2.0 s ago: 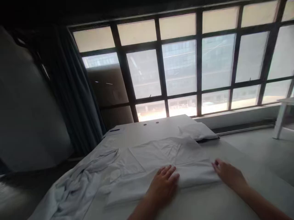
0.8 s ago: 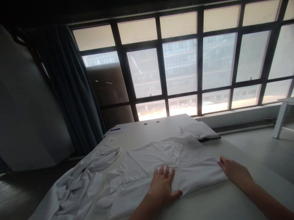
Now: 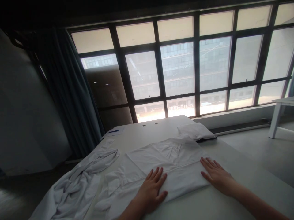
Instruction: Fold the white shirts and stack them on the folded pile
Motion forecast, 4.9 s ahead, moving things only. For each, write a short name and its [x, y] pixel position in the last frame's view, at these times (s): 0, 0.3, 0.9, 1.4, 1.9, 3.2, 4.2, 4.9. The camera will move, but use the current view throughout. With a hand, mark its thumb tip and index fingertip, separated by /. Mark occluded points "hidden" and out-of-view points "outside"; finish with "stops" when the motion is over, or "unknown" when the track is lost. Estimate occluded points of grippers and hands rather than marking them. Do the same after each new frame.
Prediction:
white button-up shirt: [158, 171] [158, 173] [163, 176] [165, 175] [167, 186] [168, 185] [169, 193] [169, 195]
left hand: [168, 194]/[168, 174] [137, 199]/[141, 181] [154, 210]/[160, 190] [140, 198]/[141, 179] [126, 208]/[127, 199] [130, 163]/[124, 165] [153, 194]/[157, 188] [153, 192]/[157, 194]
right hand: [202, 173]/[199, 161] [204, 171]/[202, 160] [195, 178]/[190, 169] [203, 179]/[198, 163] [216, 195]/[210, 181] [197, 146]/[197, 147] [223, 182]/[212, 176] [218, 173]/[214, 173]

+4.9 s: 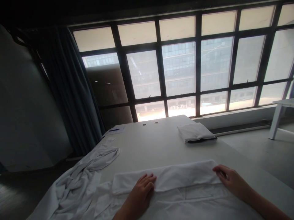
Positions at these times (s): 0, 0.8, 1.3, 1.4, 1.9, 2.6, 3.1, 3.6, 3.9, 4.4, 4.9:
white button-up shirt: [169, 193] [169, 194] [169, 195] [169, 195] [167, 198] [170, 198] [169, 196] [170, 195] [170, 194] [174, 190] [175, 190]
left hand: [153, 189]/[156, 191] [154, 190]/[155, 192] [151, 195]/[159, 181] [154, 192]/[159, 181] [153, 197]/[158, 178] [136, 186]/[136, 174] [117, 174]/[115, 176] [116, 174]/[114, 178] [115, 176]/[112, 180] [135, 172]/[136, 169] [161, 204]/[156, 178]
right hand: [217, 173]/[213, 173] [223, 183]/[218, 183] [225, 182]/[220, 181] [226, 182]/[219, 177] [160, 184]/[162, 168] [204, 174]/[204, 163] [214, 167]/[216, 164] [218, 169]/[221, 171] [219, 169]/[221, 170] [214, 163]/[212, 159] [202, 180]/[196, 168]

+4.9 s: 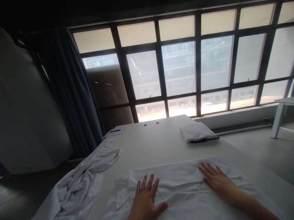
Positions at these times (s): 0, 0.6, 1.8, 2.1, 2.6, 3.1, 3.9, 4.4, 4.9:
white button-up shirt: [178, 191] [178, 189] [177, 189] [179, 189] [178, 189] [176, 190] [177, 190] [179, 189] [199, 188]
left hand: [165, 205]/[159, 179] [166, 201]/[158, 177] [165, 199]/[158, 176] [165, 198]/[158, 177] [181, 183]/[173, 165] [137, 184]/[132, 172] [121, 179]/[117, 179] [121, 180]/[123, 183] [167, 164]/[167, 170]
right hand: [205, 180]/[199, 168] [193, 190]/[185, 174] [209, 162]/[210, 155] [191, 169]/[189, 158] [183, 179]/[179, 168] unknown

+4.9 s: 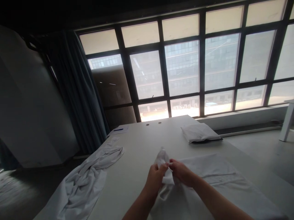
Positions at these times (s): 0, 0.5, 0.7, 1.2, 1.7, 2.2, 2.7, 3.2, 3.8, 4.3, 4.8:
left hand: [168, 164]/[168, 170] [157, 161]/[158, 159] [155, 161]/[157, 161] [156, 161]/[156, 165] [155, 161]/[156, 161] [155, 165]/[157, 166] [154, 165]/[155, 163] [166, 197]/[163, 186] [165, 209]/[165, 202] [164, 217]/[167, 202] [163, 214]/[159, 216]
right hand: [169, 165]/[166, 165] [176, 155]/[174, 161] [176, 159]/[175, 158] [172, 158]/[171, 160] [170, 161]/[170, 161] [172, 164]/[172, 163] [165, 175]/[163, 168] [165, 162]/[165, 163] [173, 195]/[173, 196] [182, 205]/[181, 206] [189, 210]/[188, 213]

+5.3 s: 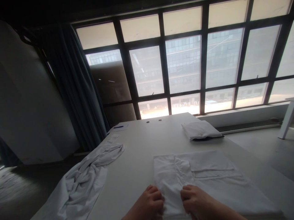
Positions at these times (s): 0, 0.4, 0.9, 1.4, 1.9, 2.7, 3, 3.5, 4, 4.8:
left hand: [167, 218]/[161, 211] outside/[171, 212] [176, 217]/[171, 215] [176, 213]/[169, 210] [175, 208]/[168, 210] [174, 208]/[168, 209] [174, 207]/[170, 207] [174, 217]/[170, 211] [181, 219]/[173, 210] [195, 216]/[187, 210]
right hand: [194, 217]/[191, 218] [189, 170]/[188, 161] [189, 167]/[184, 164] [181, 214]/[183, 210] [180, 205]/[183, 207] [185, 203]/[186, 207] [182, 206]/[184, 210] [197, 219]/outside [197, 197]/[190, 189] [193, 189]/[183, 184]

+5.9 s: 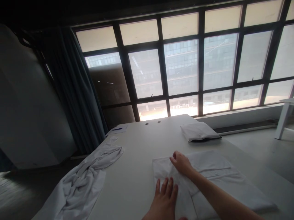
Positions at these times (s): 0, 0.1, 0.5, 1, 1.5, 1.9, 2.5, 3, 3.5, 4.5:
white button-up shirt: [199, 184] [199, 184] [198, 182] [198, 183] [199, 183] [198, 183] [198, 184] [192, 187] [186, 186] [184, 186]
left hand: [183, 219]/[178, 186] [180, 211]/[178, 186] [176, 201]/[177, 186] [181, 217]/[177, 185] unknown
right hand: [173, 158]/[174, 158] [173, 157]/[174, 157] [174, 158]/[175, 158] [178, 159]/[182, 162] [186, 164]/[184, 160] [166, 172]/[166, 163] [184, 181]/[182, 166] [182, 187]/[177, 174] [211, 164]/[217, 167] [207, 170]/[202, 156]

